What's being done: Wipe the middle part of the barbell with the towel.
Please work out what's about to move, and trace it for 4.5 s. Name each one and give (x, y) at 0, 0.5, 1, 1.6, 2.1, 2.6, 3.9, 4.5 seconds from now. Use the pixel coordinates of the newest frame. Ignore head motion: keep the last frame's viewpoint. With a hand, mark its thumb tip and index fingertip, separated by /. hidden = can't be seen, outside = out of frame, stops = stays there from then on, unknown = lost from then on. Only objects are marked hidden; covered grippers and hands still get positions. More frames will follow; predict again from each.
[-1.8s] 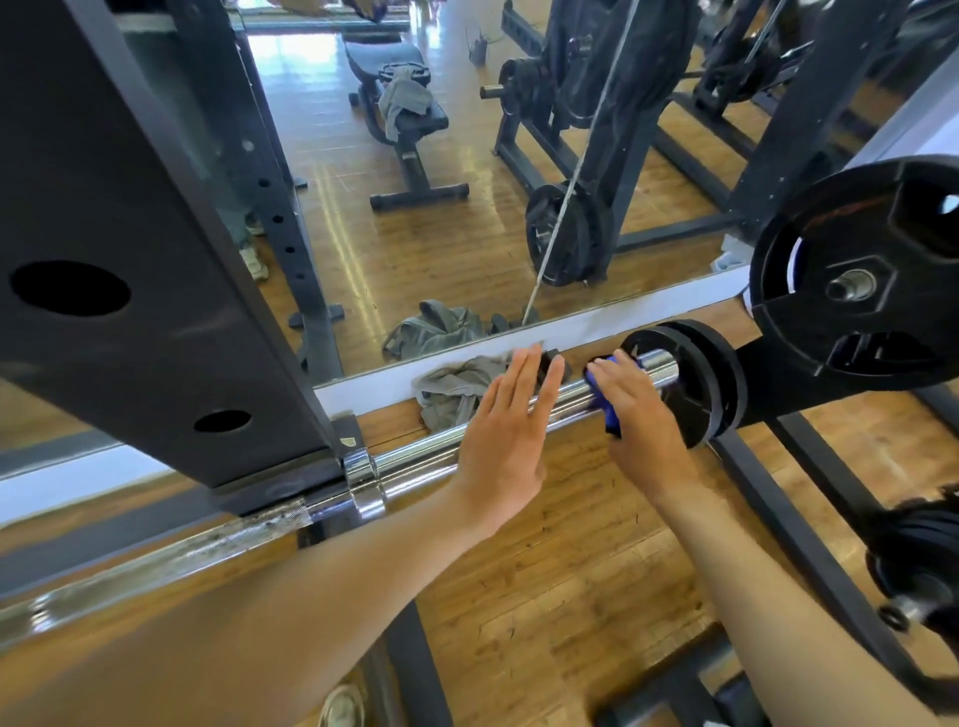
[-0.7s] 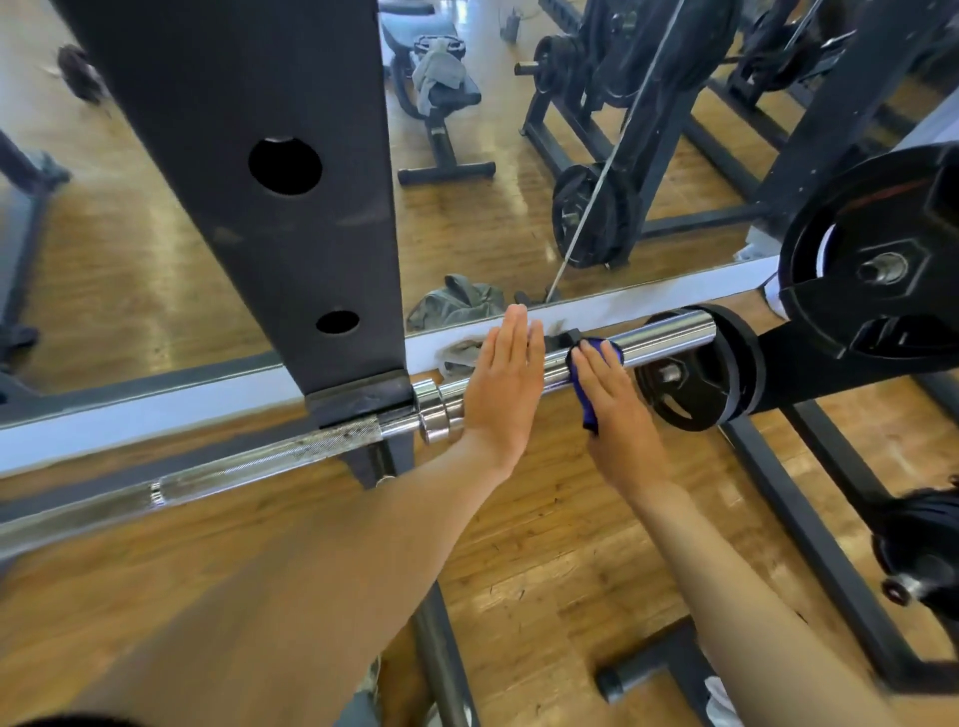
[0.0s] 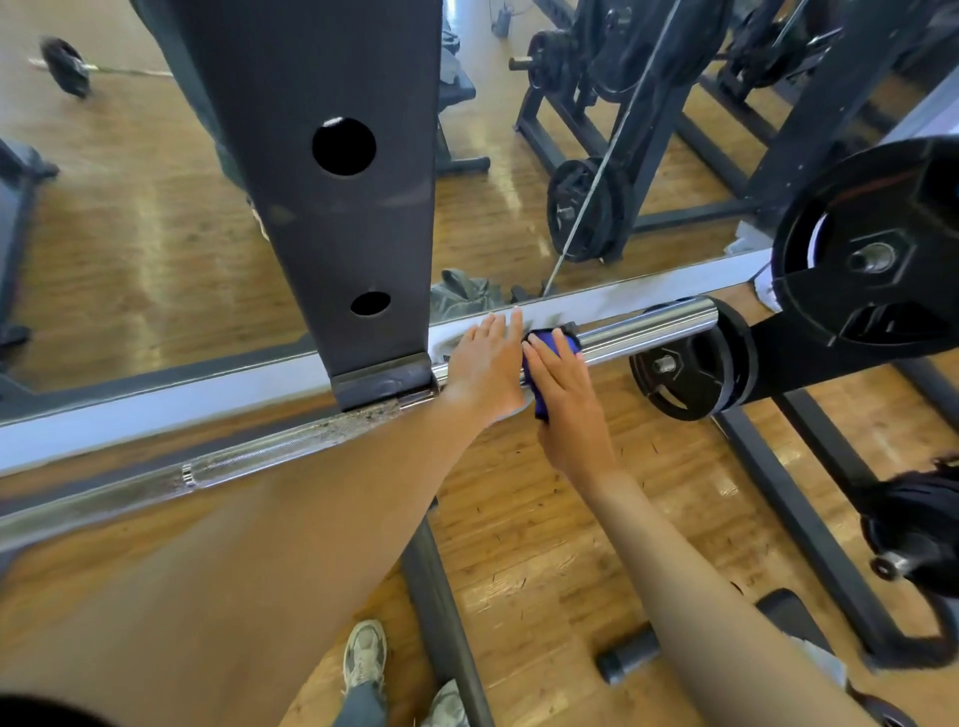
small blue towel: (547, 360) (551, 361) (418, 425) (303, 452) (239, 431) (257, 463) (328, 447) (262, 458)
left hand: (510, 384)/(512, 304) (491, 408)/(494, 326) (348, 501)/(345, 414) (168, 575)/(127, 484) (169, 531)/(146, 437) (285, 510)/(247, 418) (330, 469)/(321, 409) (238, 511)/(243, 434)
right hand: (553, 398)/(535, 342) (540, 405)/(538, 341) (422, 461)/(422, 392) (331, 478)/(310, 413) (277, 476)/(226, 411) (255, 502)/(252, 388) (345, 486)/(334, 419) (353, 465)/(321, 420)

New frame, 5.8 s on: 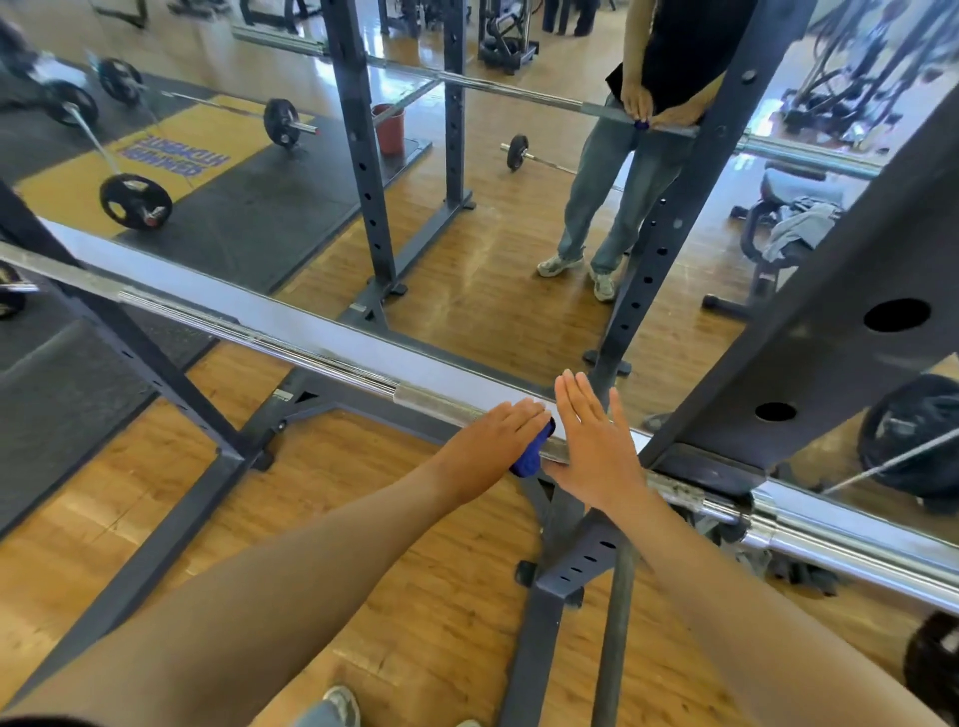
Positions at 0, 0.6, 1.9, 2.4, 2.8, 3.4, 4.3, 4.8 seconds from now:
small blue towel: (532, 447) (474, 429) (497, 437) (492, 436) (523, 449) (529, 458) (427, 432) (443, 448)
left hand: (517, 443)/(545, 399) (446, 436)/(482, 391) (464, 451)/(491, 402) (466, 460)/(487, 406) (496, 482)/(524, 425) (505, 460)/(542, 423) (418, 450)/(441, 396) (426, 462)/(461, 404)
right hand: (536, 452)/(562, 379) (513, 457)/(543, 377) (590, 393)/(596, 384) (582, 396)/(590, 377) (577, 398)/(595, 378) (574, 397)/(601, 378) (520, 369)/(548, 360) (519, 369)/(542, 377)

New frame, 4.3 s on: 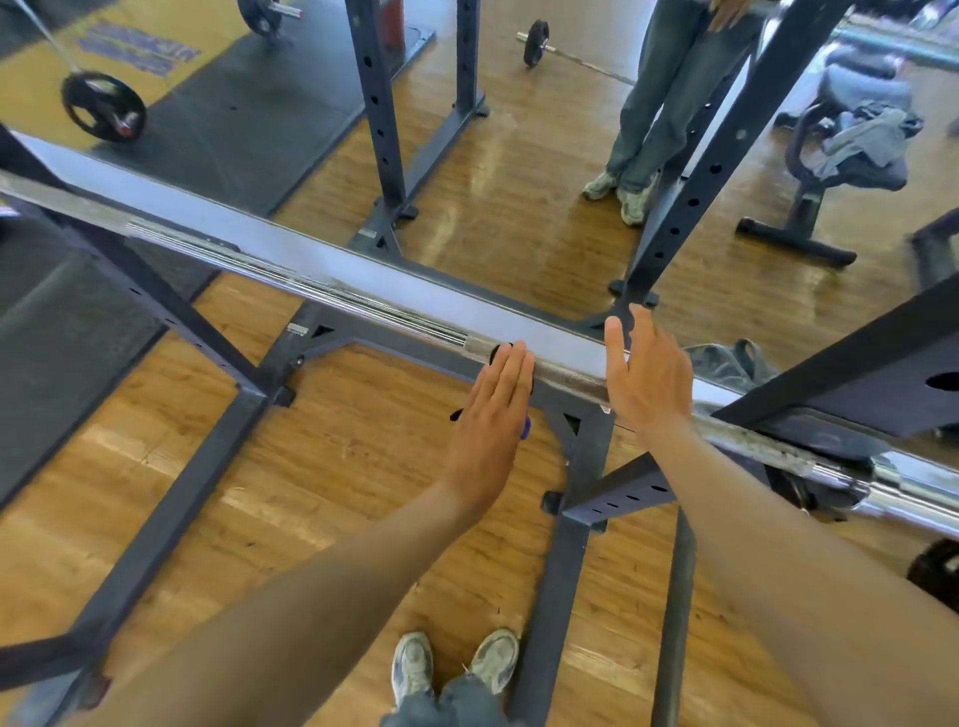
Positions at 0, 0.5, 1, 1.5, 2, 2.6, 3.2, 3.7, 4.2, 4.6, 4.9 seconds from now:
small blue towel: (509, 393) (529, 411) (545, 408) (563, 411) (616, 439) (542, 401) (434, 371) (406, 353) (318, 312) (305, 308) (307, 308)
left hand: (498, 412)/(525, 353) (507, 425)/(553, 363) (522, 428)/(563, 364) (547, 426)/(574, 358) (583, 444)/(628, 377) (519, 429)/(553, 361) (412, 372)/(440, 311) (376, 361)/(413, 308) (302, 326)/(314, 273) (282, 318)/(297, 268) (282, 315)/(305, 274)
right hand: (612, 321)/(635, 308) (613, 321)/(627, 328) (645, 327)/(631, 336) (635, 346)/(664, 301) (647, 343)/(660, 313) (610, 325)/(614, 303) (456, 275)/(455, 271) (471, 272)/(475, 288) (392, 252)/(404, 253) (350, 241)/(368, 244) (317, 243)/(351, 252)

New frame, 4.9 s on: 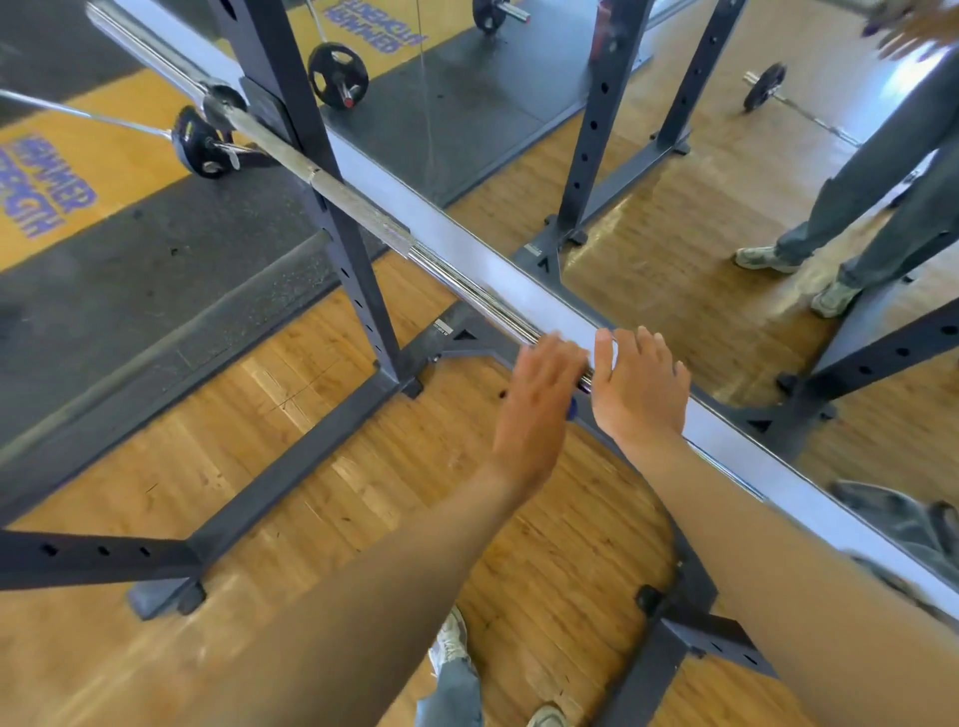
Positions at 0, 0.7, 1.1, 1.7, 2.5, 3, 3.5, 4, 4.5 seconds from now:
small blue towel: (569, 396) (447, 292) (430, 276) (408, 280) (331, 223) (344, 213) (342, 206) (404, 252) (476, 306)
left hand: (541, 394)/(579, 358) (428, 296)/(448, 265) (412, 280)/(429, 244) (398, 284)/(420, 232) (309, 224)/(344, 172) (323, 232)/(344, 174) (328, 225)/(352, 183) (354, 250)/(380, 211) (444, 323)/(486, 284)
right hand: (610, 335)/(616, 336) (502, 253)/(515, 249) (488, 245)/(511, 253) (428, 210)/(439, 216) (349, 143)/(363, 167) (372, 138)/(379, 155) (431, 170)/(419, 202) (470, 204)/(476, 235) (554, 281)/(555, 298)

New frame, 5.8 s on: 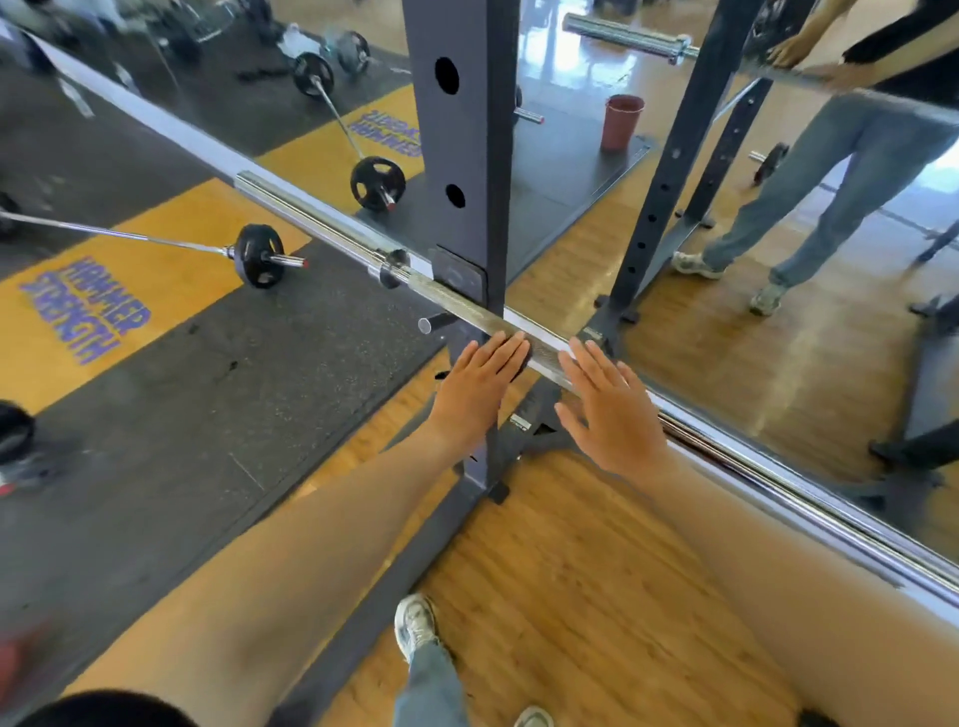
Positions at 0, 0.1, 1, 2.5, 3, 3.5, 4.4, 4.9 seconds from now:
small blue towel: (515, 364) (485, 351) (396, 268) (407, 286) (375, 264) (374, 277) (378, 264) (372, 260)
left hand: (492, 382)/(522, 333) (468, 367)/(494, 320) (380, 288)/(394, 240) (405, 315)/(406, 258) (369, 279)/(370, 218) (364, 290)/(382, 235) (362, 280)/(380, 231) (361, 274)/(373, 224)
right hand: (559, 404)/(567, 355) (537, 404)/(531, 351) (442, 345)/(428, 299) (444, 350)/(437, 305) (410, 323)/(417, 277) (399, 311)/(405, 264) (385, 309)/(402, 262) (374, 253)/(401, 224)

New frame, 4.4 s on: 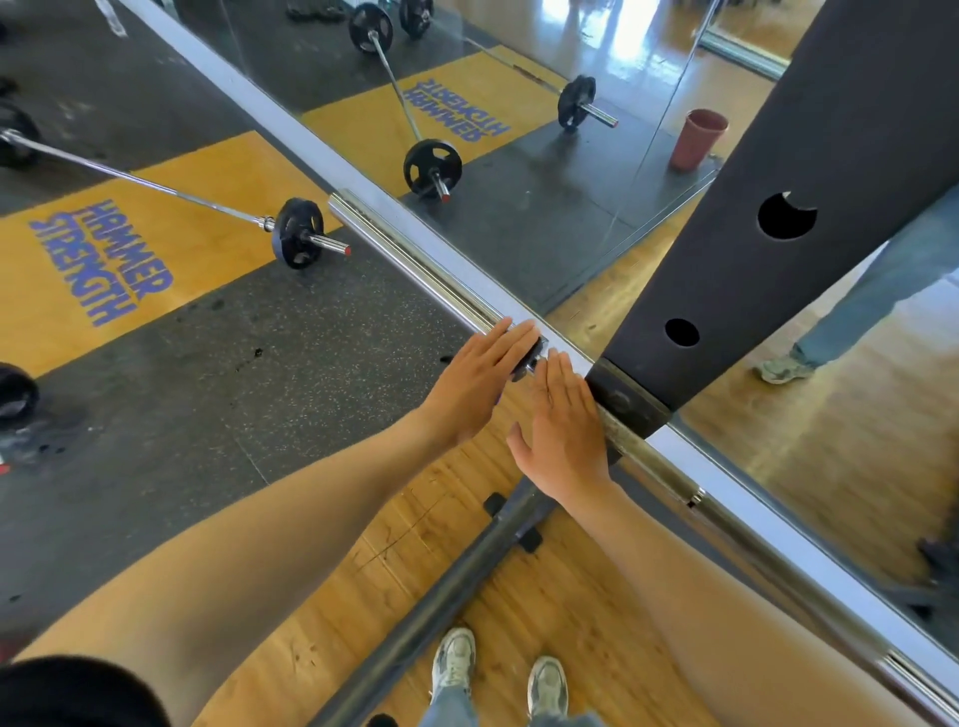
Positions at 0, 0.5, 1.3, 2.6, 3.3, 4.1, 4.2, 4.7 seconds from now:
small blue towel: (518, 363) (503, 347) (477, 320) (454, 302) (449, 290) (451, 297) (428, 278) (456, 298)
left hand: (493, 375)/(529, 323) (483, 357)/(515, 306) (451, 341)/(485, 289) (433, 327)/(466, 277) (424, 307)/(459, 264) (428, 307)/(465, 277) (409, 297)/(438, 255) (437, 312)/(469, 275)
right hand: (516, 418)/(545, 361) (522, 356)/(557, 318) (514, 294)/(541, 294) (479, 297)/(541, 285) (478, 364)/(536, 269) (479, 367)/(532, 278) (480, 360)/(546, 270) (480, 355)/(527, 271)

